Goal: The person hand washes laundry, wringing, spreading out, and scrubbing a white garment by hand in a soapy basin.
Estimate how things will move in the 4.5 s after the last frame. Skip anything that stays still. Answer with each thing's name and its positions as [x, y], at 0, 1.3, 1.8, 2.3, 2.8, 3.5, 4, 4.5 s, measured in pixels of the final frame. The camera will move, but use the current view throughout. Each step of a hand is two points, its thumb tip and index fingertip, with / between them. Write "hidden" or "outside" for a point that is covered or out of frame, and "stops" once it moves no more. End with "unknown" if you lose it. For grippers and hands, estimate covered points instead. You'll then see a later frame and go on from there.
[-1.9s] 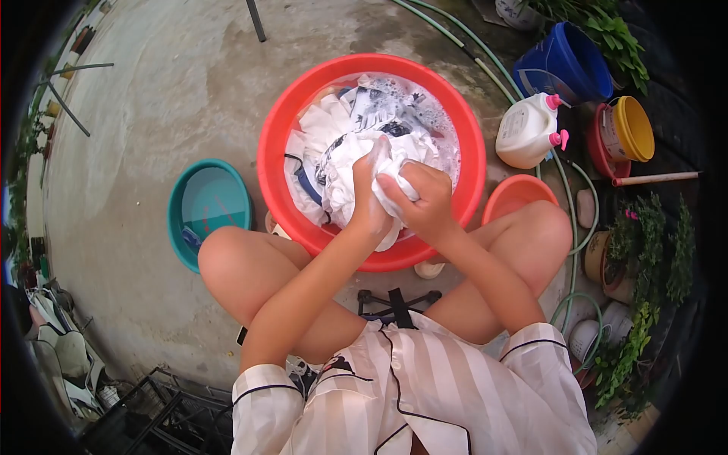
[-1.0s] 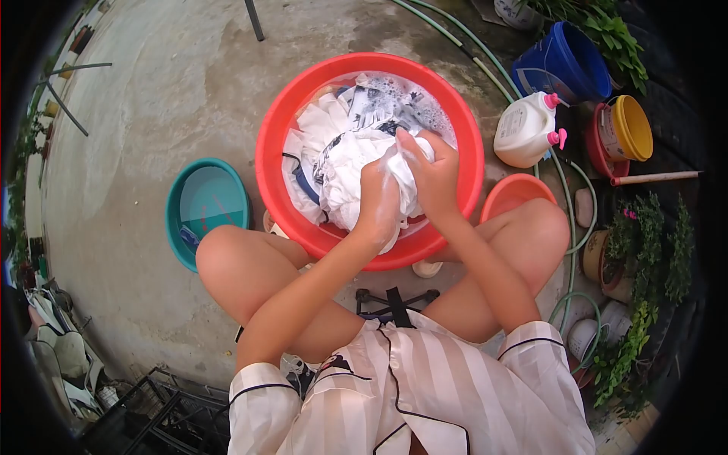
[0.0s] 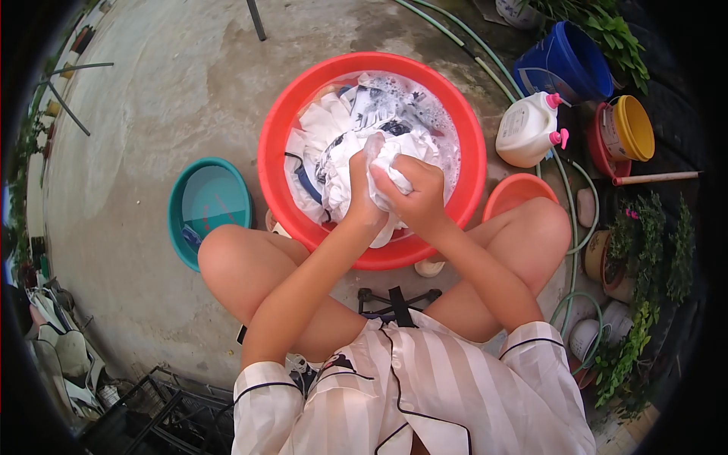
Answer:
left hand: [375, 139]/[396, 149] [391, 134]/[408, 150] [386, 134]/[403, 149] [386, 144]/[406, 159] [377, 132]/[394, 148] [393, 138]/[409, 155] [379, 128]/[402, 145] [369, 126]/[386, 152]
right hand: [373, 170]/[395, 180] [404, 126]/[412, 150] [394, 132]/[408, 154] [388, 149]/[404, 165] [376, 165]/[397, 180] [406, 122]/[412, 149] [393, 135]/[405, 157] [378, 156]/[395, 172]

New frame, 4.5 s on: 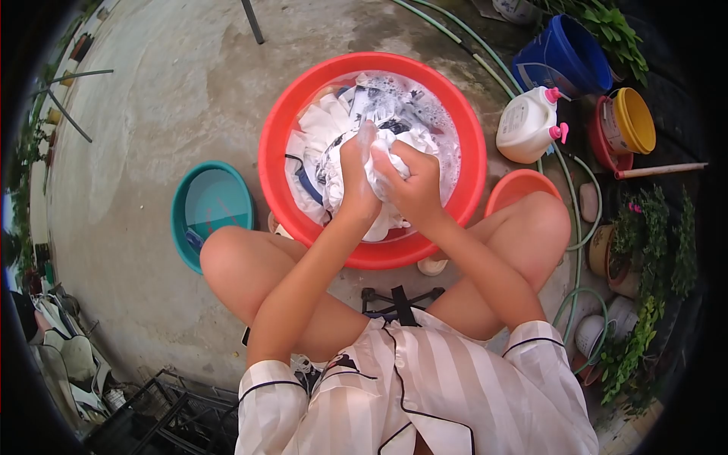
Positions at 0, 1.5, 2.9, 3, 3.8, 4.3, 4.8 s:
left hand: [364, 125]/[382, 151] [365, 126]/[379, 142] [385, 127]/[402, 155] [379, 125]/[399, 150] [367, 121]/[378, 149] [372, 125]/[380, 148] [367, 121]/[373, 147]
right hand: [373, 154]/[391, 171] [362, 179]/[384, 186] [402, 117]/[408, 143] [394, 127]/[403, 150] [369, 170]/[386, 180] [363, 184]/[385, 193] [358, 189]/[382, 194]

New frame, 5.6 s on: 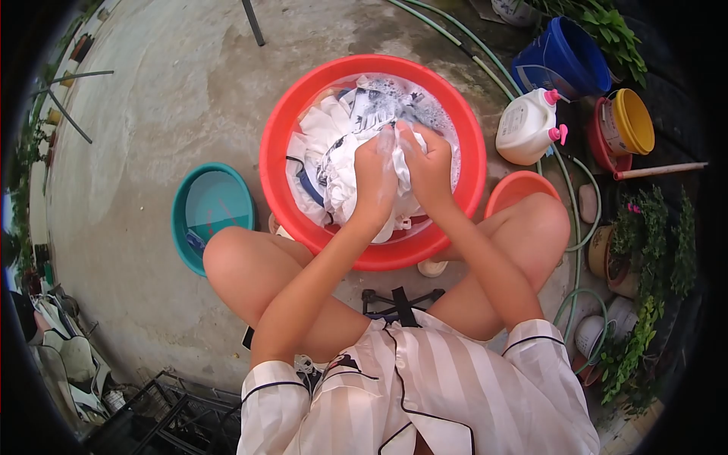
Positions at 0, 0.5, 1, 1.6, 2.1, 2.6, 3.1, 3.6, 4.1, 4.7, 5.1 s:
left hand: [385, 127]/[402, 148] [381, 122]/[399, 145] [371, 125]/[385, 146] [375, 124]/[391, 142] [368, 119]/[379, 147] [368, 117]/[375, 144] [373, 119]/[387, 148] [378, 122]/[395, 151] [391, 127]/[405, 147] [385, 124]/[399, 140] [376, 122]/[387, 152]
right hand: [394, 131]/[398, 149] [394, 130]/[396, 150] [377, 156]/[391, 172] [384, 146]/[391, 162] [372, 170]/[387, 180] [363, 184]/[382, 191] [379, 158]/[394, 175] [392, 136]/[394, 154] [404, 122]/[402, 144] [396, 131]/[393, 148] [384, 147]/[394, 166]

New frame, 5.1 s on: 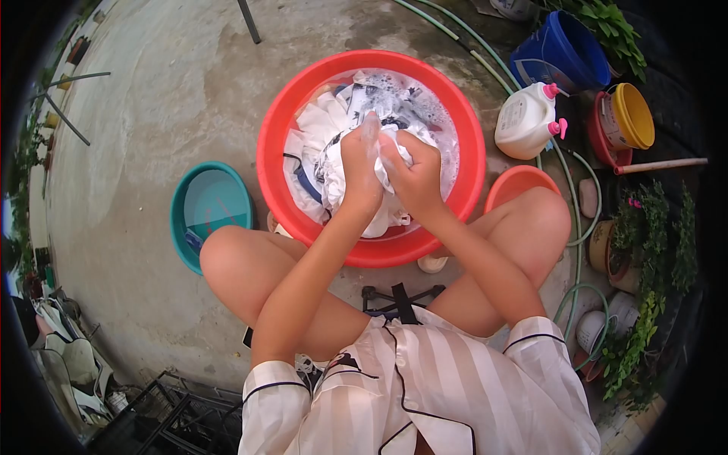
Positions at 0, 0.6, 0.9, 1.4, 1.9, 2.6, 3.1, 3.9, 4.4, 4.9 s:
left hand: [372, 117]/[383, 147] [370, 116]/[387, 145] [366, 115]/[384, 140] [376, 120]/[392, 148] [377, 116]/[395, 141] [364, 111]/[372, 140] [357, 114]/[375, 140] [370, 121]/[391, 135] [375, 125]/[395, 138] [383, 133]/[400, 134]
right hand: [380, 142]/[390, 161] [383, 134]/[391, 156] [376, 149]/[388, 166] [387, 131]/[398, 153] [391, 123]/[395, 142] [360, 172]/[382, 182] [363, 164]/[384, 174] [386, 132]/[390, 148] [388, 126]/[398, 146] [395, 119]/[397, 139]

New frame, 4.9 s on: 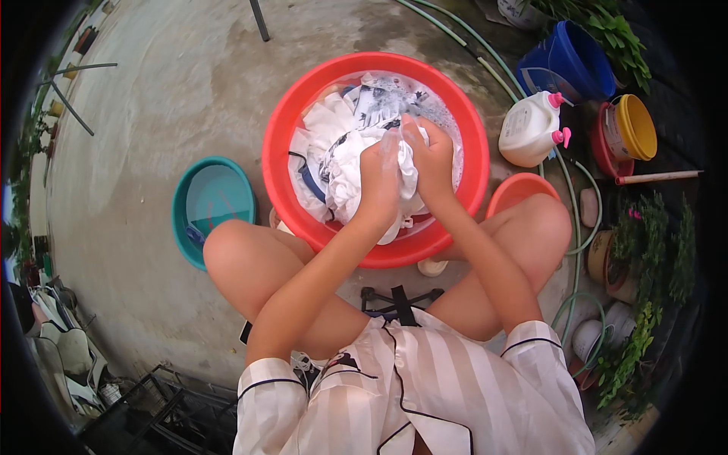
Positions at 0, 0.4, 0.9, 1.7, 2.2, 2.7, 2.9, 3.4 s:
left hand: [392, 134]/[408, 136] [370, 124]/[388, 145] [372, 123]/[386, 145] [397, 142]/[410, 144] [375, 124]/[395, 142] [372, 119]/[389, 141] [383, 130]/[401, 138] [373, 119]/[388, 140]
right hand: [404, 121]/[406, 141] [384, 150]/[396, 165] [375, 168]/[391, 179] [402, 122]/[403, 146] [388, 141]/[391, 158] [377, 164]/[392, 177] [394, 142]/[396, 159] [377, 165]/[391, 178]

